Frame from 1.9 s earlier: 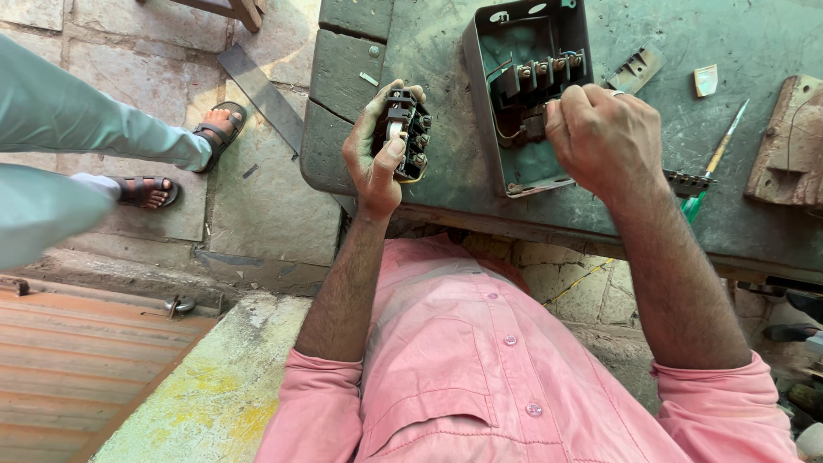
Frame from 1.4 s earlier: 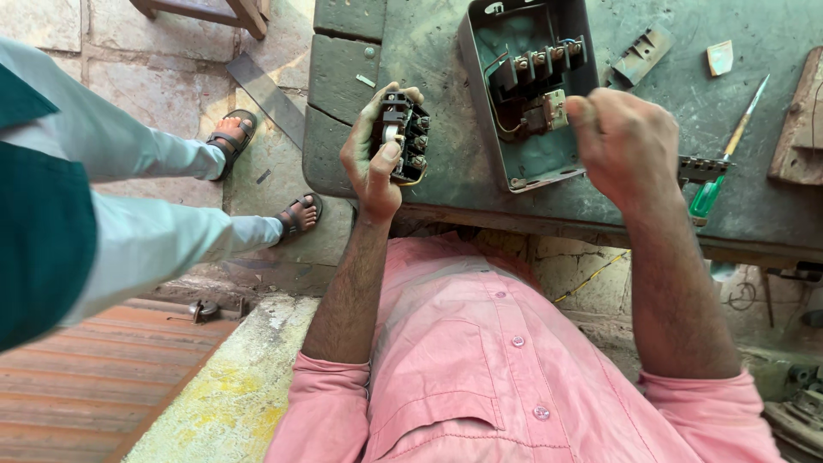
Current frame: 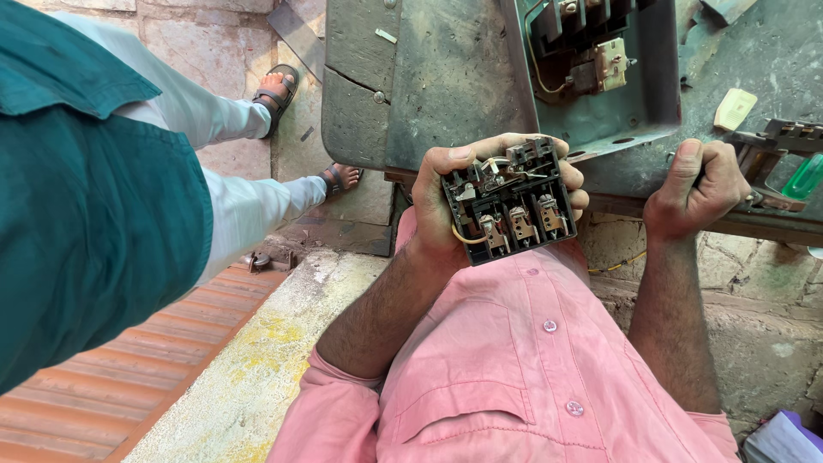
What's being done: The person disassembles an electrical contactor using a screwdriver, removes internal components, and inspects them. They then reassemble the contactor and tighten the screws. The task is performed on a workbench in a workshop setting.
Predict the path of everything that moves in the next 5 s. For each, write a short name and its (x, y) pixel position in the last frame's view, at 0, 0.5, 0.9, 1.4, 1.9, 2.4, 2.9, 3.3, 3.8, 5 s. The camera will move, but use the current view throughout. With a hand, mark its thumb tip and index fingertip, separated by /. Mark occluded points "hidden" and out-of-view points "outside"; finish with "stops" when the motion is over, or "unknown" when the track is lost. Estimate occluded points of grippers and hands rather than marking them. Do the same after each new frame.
black contactor block with terminals and yellow wire: (509, 201) (513, 212) (517, 216) (527, 222) (533, 233) (538, 236) (535, 232) (536, 236) (539, 240) (532, 234)
left hand: (457, 151)/(554, 153) (461, 160)/(557, 165) (475, 169)/(564, 167) (489, 196)/(563, 170) (497, 199)/(573, 182) (507, 198)/(579, 190) (499, 203)/(574, 181) (504, 210)/(573, 184) (511, 208)/(579, 190) (501, 204)/(572, 180)
right hand: (698, 126)/(686, 162) (695, 127)/(685, 162) (700, 166)/(678, 173) (635, 322)/(579, 210) (553, 333)/(586, 212) (532, 273)/(566, 227) (564, 328)/(585, 231) (558, 322)/(582, 233) (539, 296)/(586, 231) (539, 295)/(575, 223)

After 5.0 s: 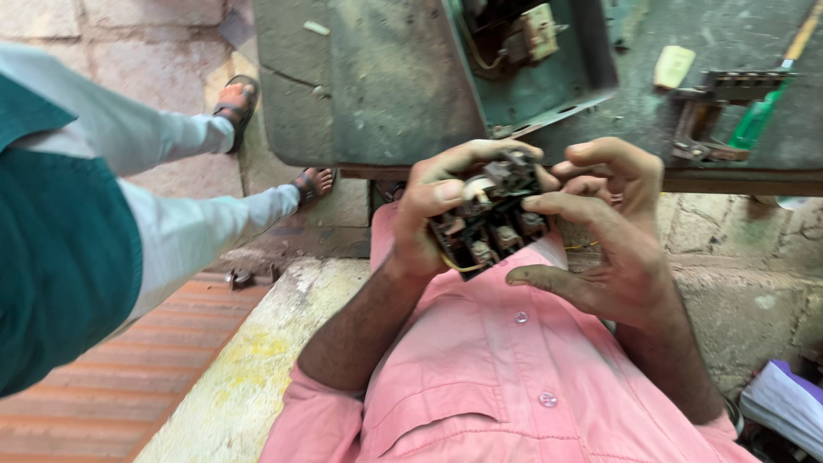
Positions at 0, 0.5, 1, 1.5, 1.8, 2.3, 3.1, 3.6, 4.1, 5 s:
black contactor block with terminals and yellow wire: (489, 215) (449, 206) (479, 192) (500, 192) (503, 198) (506, 203) (503, 190) (498, 193) (479, 223) (484, 196)
screwdriver with green handle and yellow shaft: (793, 50) (793, 50) (783, 144) (771, 248) (680, 243) (700, 262) (663, 250) (674, 247) (787, 210) (722, 239)
left hand: (450, 187)/(524, 155) (400, 178)/(476, 146) (434, 159)/(507, 133) (460, 146)/(529, 130) (466, 151)/(533, 135) (470, 157)/(535, 142) (474, 182)/(512, 126) (470, 188)/(507, 128) (445, 205)/(508, 161) (448, 164)/(498, 101)
right hand: (505, 275)/(530, 198) (751, 132)/(776, 114) unknown

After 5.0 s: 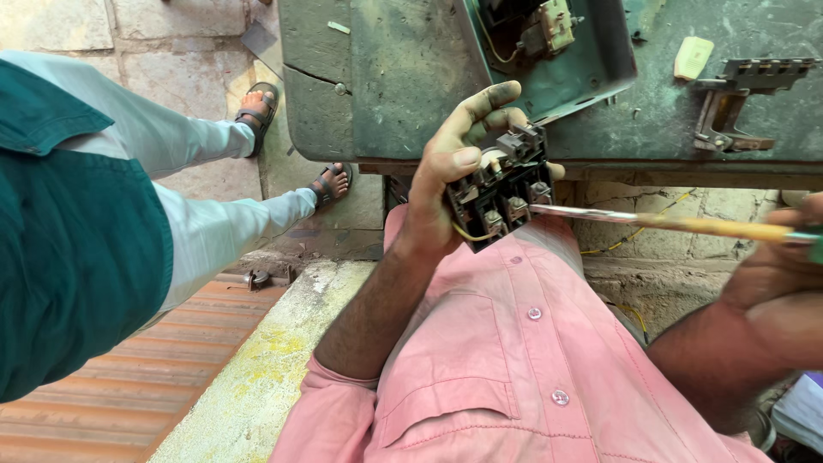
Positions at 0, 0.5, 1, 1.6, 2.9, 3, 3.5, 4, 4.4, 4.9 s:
black contactor block with terminals and yellow wire: (500, 186) (516, 196) (518, 200) (506, 226) (481, 182) (478, 183) (475, 182) (485, 185) stops
screwdriver with green handle and yellow shaft: (746, 230) (667, 219) (670, 237) (746, 156) (773, 171) (773, 172) (767, 176) (705, 195) (729, 212) (695, 213)
left hand: (465, 154)/(514, 94) (488, 149)/(527, 105) (498, 158)/(530, 111) (478, 193)/(536, 174) (430, 144)/(495, 83) (426, 146)/(495, 82) (418, 142)/(503, 84) (441, 149)/(507, 84) stops
right hand: outside outside/(793, 224) (815, 270)/(774, 219) outside/(815, 167) outside outside outside/(821, 205) (806, 252)/(787, 194) outside/(799, 199) outside/(776, 216)

